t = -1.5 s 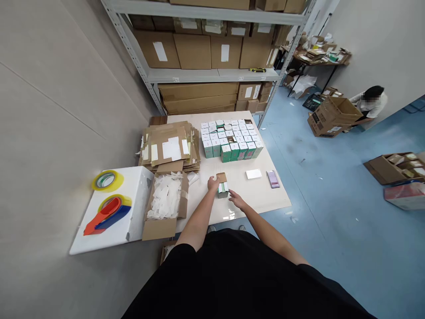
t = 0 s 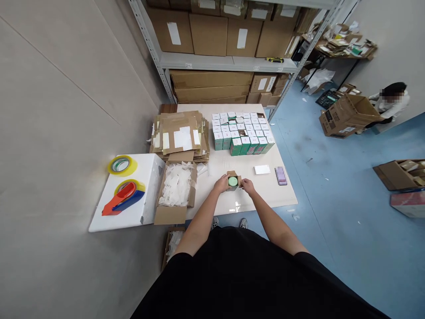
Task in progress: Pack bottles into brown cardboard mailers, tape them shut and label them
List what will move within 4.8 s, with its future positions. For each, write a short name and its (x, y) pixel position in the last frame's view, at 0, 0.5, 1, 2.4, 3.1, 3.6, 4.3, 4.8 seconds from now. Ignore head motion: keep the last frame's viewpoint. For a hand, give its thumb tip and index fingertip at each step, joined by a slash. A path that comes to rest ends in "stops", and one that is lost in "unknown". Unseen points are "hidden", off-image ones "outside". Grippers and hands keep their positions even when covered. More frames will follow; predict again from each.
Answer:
small white and green product box: (232, 183) (232, 182) (232, 182) (243, 188) stops
light green bottle: (232, 182) (232, 181) (233, 178) (251, 157) (247, 152) (250, 152) stops
left hand: (232, 189)/(231, 176) (232, 190)/(230, 176) (231, 190)/(229, 175) (249, 150)/(240, 135) (250, 141)/(239, 124) (252, 144)/(239, 121) (253, 146)/(239, 124) (253, 145)/(232, 123)
right hand: (240, 181)/(239, 184) (231, 186)/(233, 180) (233, 181)/(236, 173) (256, 176)/(253, 166) (252, 171)/(250, 154) (255, 172)/(254, 150) (254, 172)/(258, 146) (251, 173)/(259, 146)

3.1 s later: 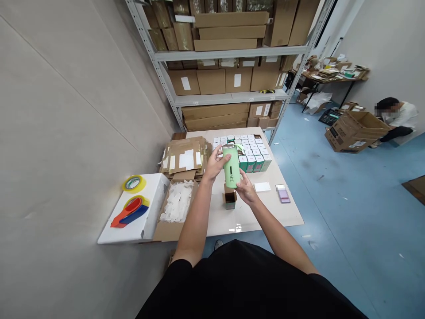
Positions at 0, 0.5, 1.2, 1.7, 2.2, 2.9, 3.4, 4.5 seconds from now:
light green bottle: (231, 167) (233, 166) (232, 165) (233, 164) (233, 164) (231, 167) (230, 170) (229, 193)
left hand: (230, 156)/(224, 144) (231, 159)/(224, 142) (233, 160)/(224, 144) (232, 160)/(218, 144) (233, 162)/(216, 142) (231, 162)/(215, 143) (229, 164)/(218, 144) (228, 191)/(227, 179)
right hand: (236, 183)/(237, 169) (237, 183)/(240, 165) (236, 183)/(243, 161) (233, 184)/(244, 161) (231, 183)/(248, 159) (231, 184)/(247, 160) (230, 187)/(245, 162) unknown

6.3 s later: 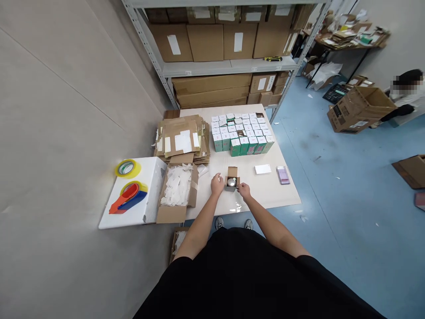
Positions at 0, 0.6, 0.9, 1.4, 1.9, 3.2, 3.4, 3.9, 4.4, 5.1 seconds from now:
small white and green product box: (231, 184) (232, 183) (233, 184) (232, 183) (232, 183) (220, 174) stops
left hand: (224, 178)/(223, 174) (228, 182)/(227, 174) (227, 186)/(231, 180) (228, 186)/(231, 180) (229, 185)/(230, 180) (217, 178)/(213, 168) (213, 174)/(209, 163) (201, 166)/(195, 156) (164, 203)/(152, 197) (113, 231)/(106, 225)

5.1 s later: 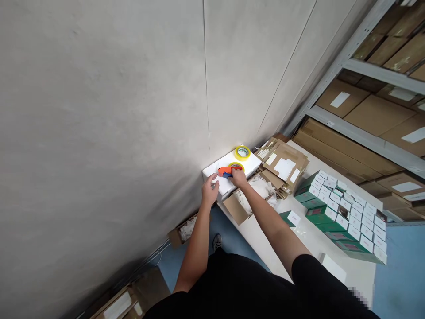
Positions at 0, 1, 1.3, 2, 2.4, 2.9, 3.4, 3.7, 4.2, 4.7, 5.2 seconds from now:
red and blue tape dispenser: (230, 170) (332, 257) (344, 298) (338, 314) stops
brown cardboard mailer with white labels: (284, 164) (284, 164) (284, 164) (284, 164) (284, 164) (284, 164) (283, 161) (282, 162) (292, 160) (326, 168) (362, 216)
left hand: (217, 181)/(218, 174) (312, 222)/(314, 219) (336, 253)/(336, 250) (348, 262)/(348, 256) (327, 241)/(326, 231) (286, 192)/(285, 184) (272, 168)/(270, 162) (267, 168)/(264, 163) (278, 163)/(281, 160) (295, 168)/(294, 165) (323, 215)/(323, 201)
right hand: (229, 177)/(232, 173) (325, 265)/(330, 257) (334, 299)/(338, 296) (367, 303)/(361, 296) (353, 259)/(350, 248) (307, 205)/(307, 200) (283, 181)/(283, 174) (278, 184)/(277, 177) (285, 177)/(291, 173) (331, 197)/(335, 194) (399, 265)/(400, 253)

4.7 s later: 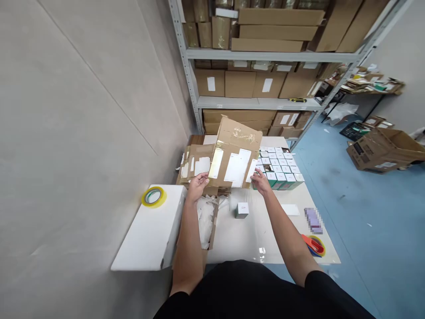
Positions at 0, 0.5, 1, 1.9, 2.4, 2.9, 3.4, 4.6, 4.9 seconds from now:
brown cardboard mailer with white labels: (234, 155) (275, 176) (284, 187) (270, 215) (281, 232) (276, 230) (272, 228) stops
left hand: (210, 180)/(209, 174) (253, 203)/(248, 187) (267, 222)/(259, 204) (273, 236)/(269, 229) (265, 209)/(256, 201) (260, 214)/(252, 207) (259, 228)/(247, 216) (260, 243)/(260, 241) (261, 239)/(261, 237)
right hand: (251, 177)/(253, 169) (307, 197)/(304, 185) (316, 211)/(310, 198) (275, 247)/(272, 232) (304, 250)/(302, 248) (301, 243)/(298, 239) (294, 236)/(290, 229) (287, 228)/(282, 226) (290, 240)/(285, 228)

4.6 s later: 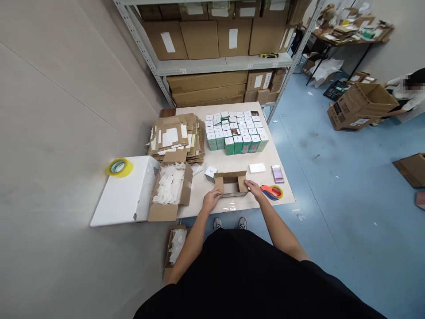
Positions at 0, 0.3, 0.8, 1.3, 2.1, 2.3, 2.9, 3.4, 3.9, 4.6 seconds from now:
left hand: (221, 195)/(222, 194) (222, 192)/(223, 190) (214, 181)/(214, 172) (209, 176)/(212, 167) (204, 173)/(208, 164) (206, 174)/(211, 166) (224, 188)/(223, 181) (224, 185)/(221, 168) (226, 185)/(224, 179) (225, 184)/(224, 178)
right hand: (245, 181)/(243, 181) (245, 189)/(244, 181) (244, 189)/(244, 184) (246, 189)/(247, 182) (247, 189)/(248, 184) (246, 189)/(247, 184) (246, 189)/(247, 183) (245, 186)/(252, 177) (245, 186)/(248, 178) (244, 185)/(248, 178)

